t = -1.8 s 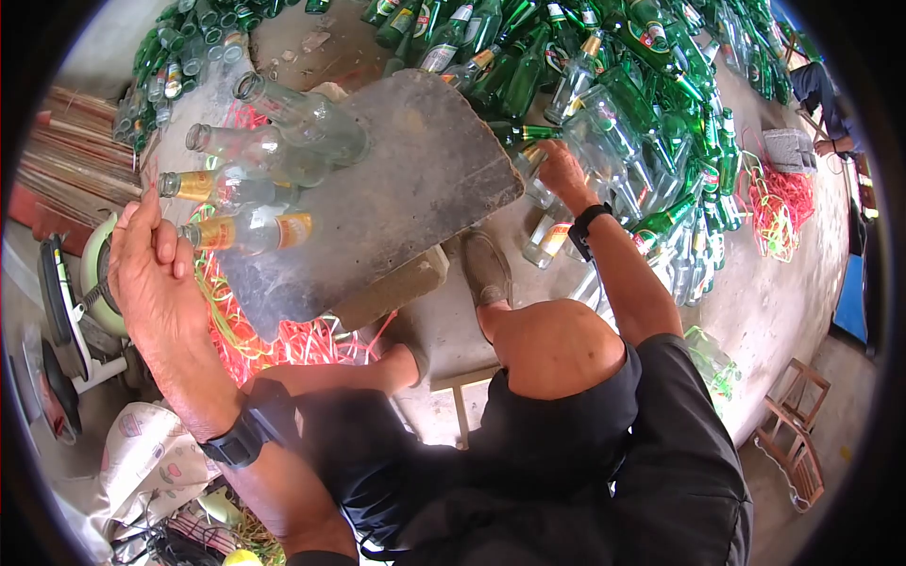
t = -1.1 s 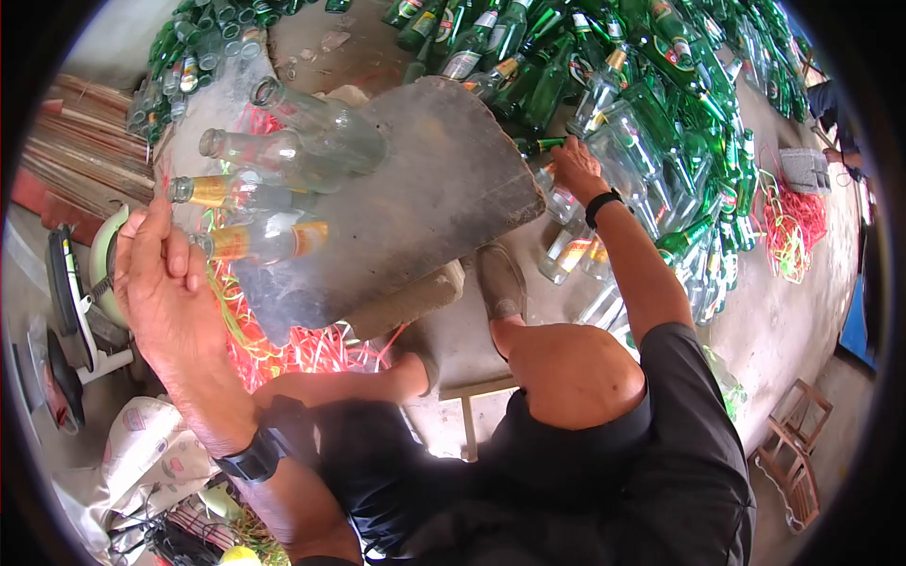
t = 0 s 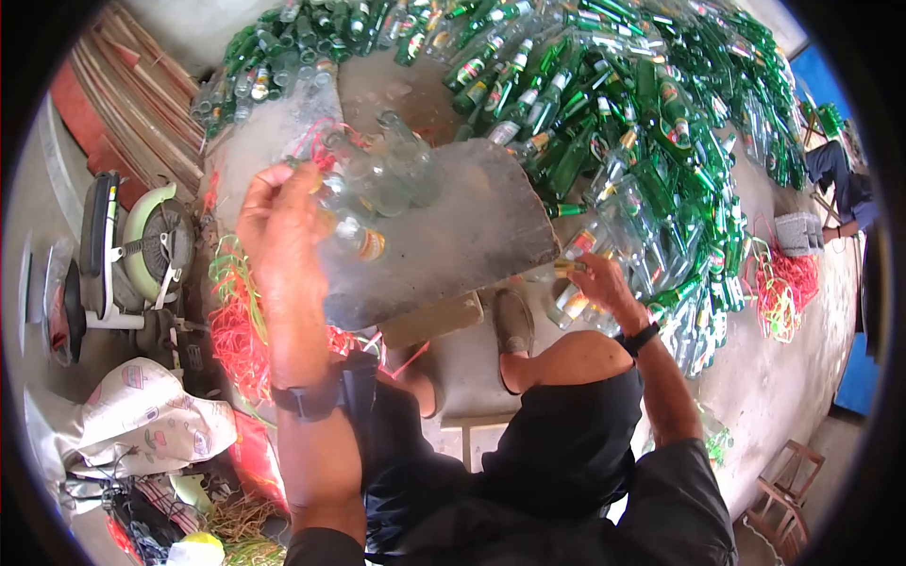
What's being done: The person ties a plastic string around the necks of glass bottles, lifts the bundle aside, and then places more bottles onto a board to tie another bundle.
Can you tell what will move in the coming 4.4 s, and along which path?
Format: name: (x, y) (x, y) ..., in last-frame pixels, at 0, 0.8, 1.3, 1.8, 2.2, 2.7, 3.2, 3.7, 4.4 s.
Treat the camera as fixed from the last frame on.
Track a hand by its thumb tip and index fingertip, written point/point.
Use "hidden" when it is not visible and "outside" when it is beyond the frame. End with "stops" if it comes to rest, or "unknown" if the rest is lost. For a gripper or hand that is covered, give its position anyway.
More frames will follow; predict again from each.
clear glass bottle with yellow neck label: (555, 269) (582, 240) (406, 214) (384, 215) (384, 215) (383, 208) stops
left hand: (310, 167)/(292, 175) (268, 185)/(263, 189) (254, 188)/(252, 192) (245, 192)/(243, 198) (255, 185)/(241, 193) (259, 186)/(244, 192) (270, 182)/(254, 191) (280, 180)/(264, 187) (291, 175)/(271, 185)
right hand: (574, 275)/(579, 267) (629, 229)/(653, 237) (390, 205)/(418, 186) (357, 199)/(379, 179) (353, 199)/(381, 176) (588, 170)/(593, 184) (636, 282)/(647, 269) (641, 284)/(651, 276) (637, 282)/(647, 281)

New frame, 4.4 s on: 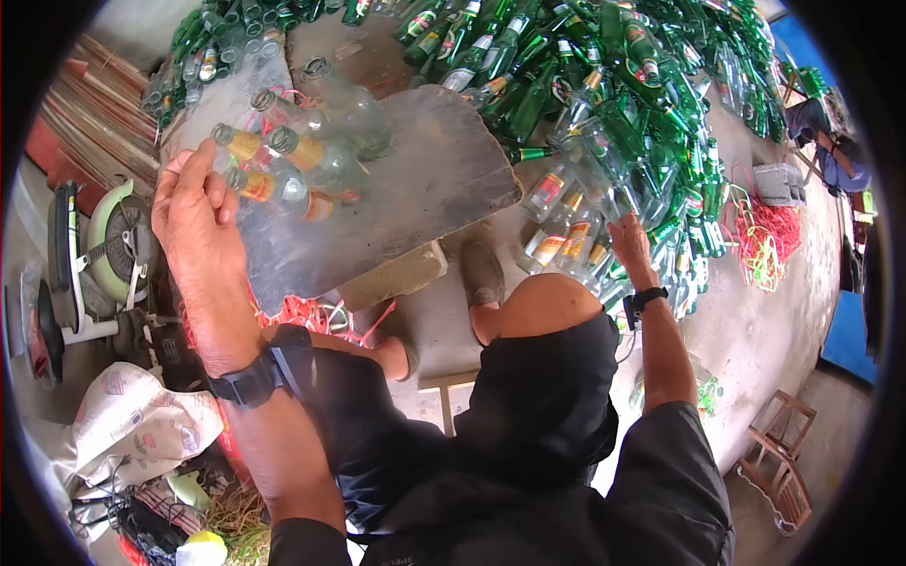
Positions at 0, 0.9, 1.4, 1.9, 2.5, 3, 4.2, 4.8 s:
clear glass bottle: (604, 180) (586, 183) (586, 188) (603, 183) (465, 145) (382, 152) (373, 154) (371, 147)
left hand: (212, 141)/(194, 155) (204, 145)/(189, 164) (202, 150)/(187, 169) (198, 156)/(185, 171) (182, 160)/(172, 177) (181, 160)/(174, 175) (189, 158)/(177, 173) (193, 158)/(180, 177)
right hand: (610, 225)/(621, 224) (613, 218)/(614, 223) (620, 227)/(623, 223) (655, 211)/(653, 214) (528, 104)/(554, 118) (368, 121)/(395, 96) (343, 138)/(360, 100) (525, 112)/(531, 106)

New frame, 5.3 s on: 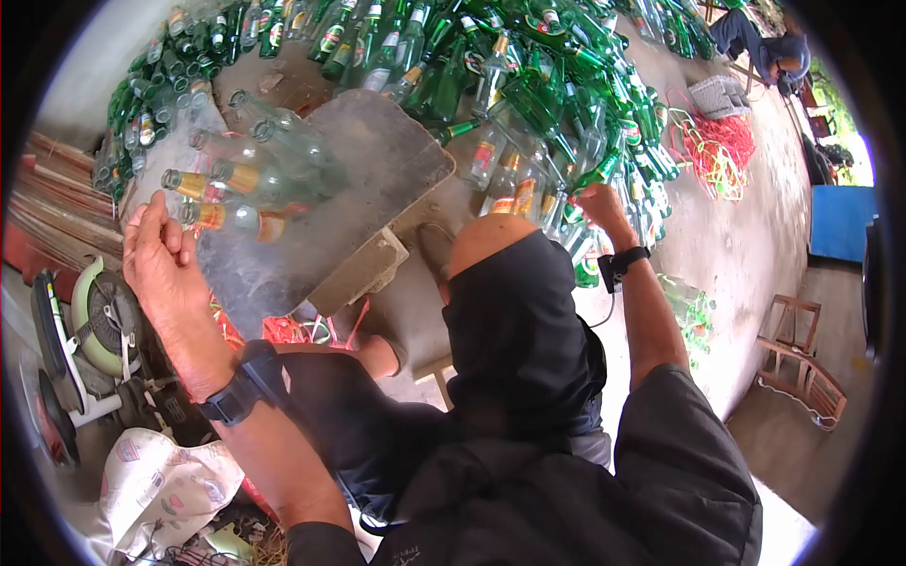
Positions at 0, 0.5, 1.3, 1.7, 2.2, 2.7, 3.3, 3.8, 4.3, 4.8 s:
clear glass bottle: (529, 150) (529, 150) (520, 136) (523, 135) (524, 130) (509, 150) (305, 239) (258, 261) (256, 257) (252, 248)
left hand: (160, 191)/(151, 209) (175, 177)/(166, 191) (180, 176)/(177, 183) (187, 168)/(181, 179) (178, 178)/(172, 190) (157, 197)/(155, 208) (141, 212)/(137, 224) (126, 232)/(125, 243) stops
right hand: (579, 200)/(581, 201) (561, 213)/(568, 207) (554, 181)/(559, 169) (552, 175)/(563, 166) (564, 149)/(560, 156) (572, 136)/(573, 144) (285, 209)/(297, 183) (227, 258)/(235, 235) (217, 259)/(218, 238) (221, 259)/(216, 237)

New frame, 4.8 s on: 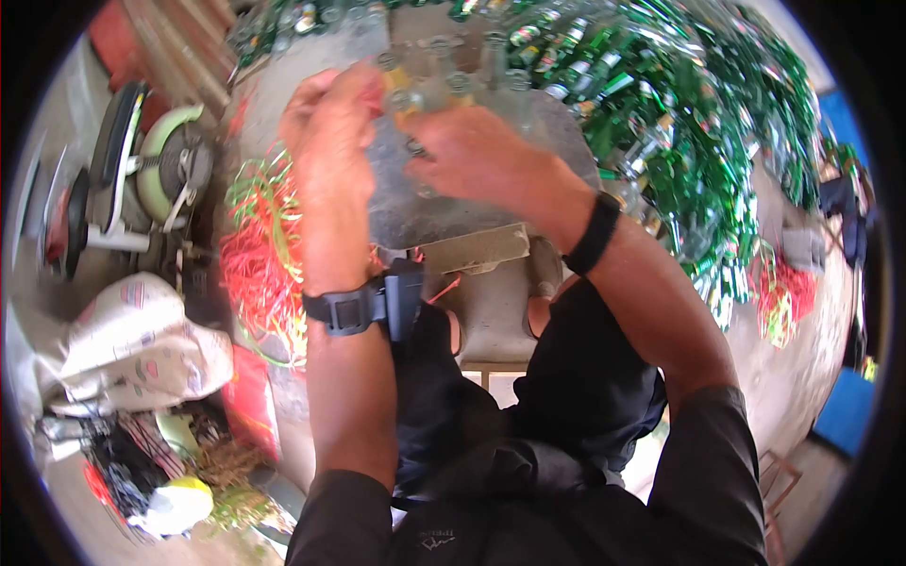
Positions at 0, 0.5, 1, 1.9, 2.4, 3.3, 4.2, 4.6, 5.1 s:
clear glass bottle: (645, 292) (645, 292) (645, 292) (629, 306) (633, 306) (651, 332) (532, 178) (493, 172) (478, 173)
left hand: (364, 66)/(342, 76) (374, 64)/(353, 78) (372, 64)/(355, 76) (375, 65)/(361, 73) (378, 65)/(361, 78) (379, 74)/(359, 79) (364, 73)/(338, 80) stops
right hand: (419, 158)/(423, 136) (560, 116)/(566, 104) (683, 270)/(679, 275) (655, 283)/(662, 267) (656, 285)/(665, 281) (643, 331)/(653, 324) (570, 160)/(584, 144) (507, 153)/(523, 134) (481, 156)/(491, 131)

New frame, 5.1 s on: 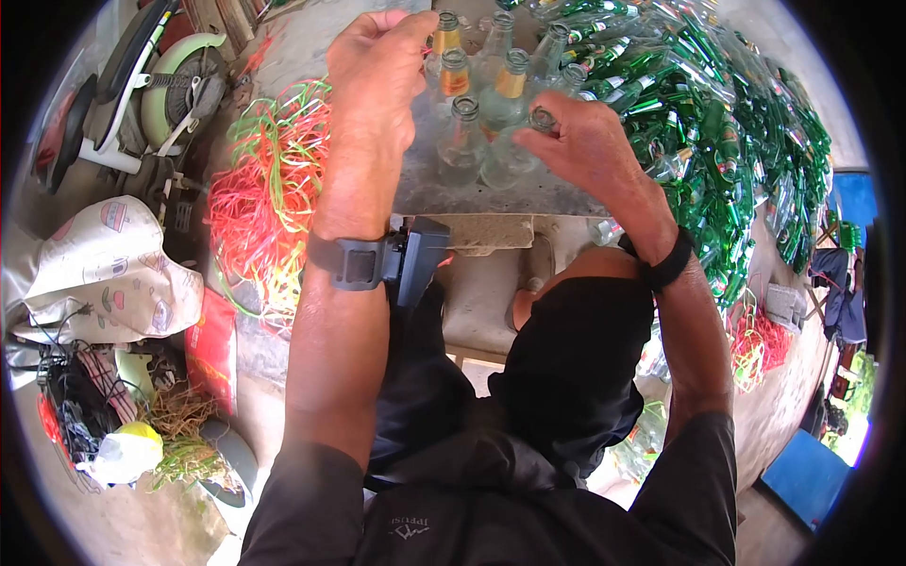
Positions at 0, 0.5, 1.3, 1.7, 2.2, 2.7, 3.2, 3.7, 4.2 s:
clear glass bottle: hidden hidden (628, 336) (627, 336) (628, 338) (630, 356) (668, 348) (603, 183) (564, 156)
right hand: (527, 135)/(542, 115) (532, 136)/(539, 105) (668, 327)/(674, 328) (666, 317)/(681, 314) (669, 326)/(678, 329) (646, 346)/(648, 358) (683, 317)/(690, 320) (652, 174)/(665, 173) (587, 142)/(606, 138)

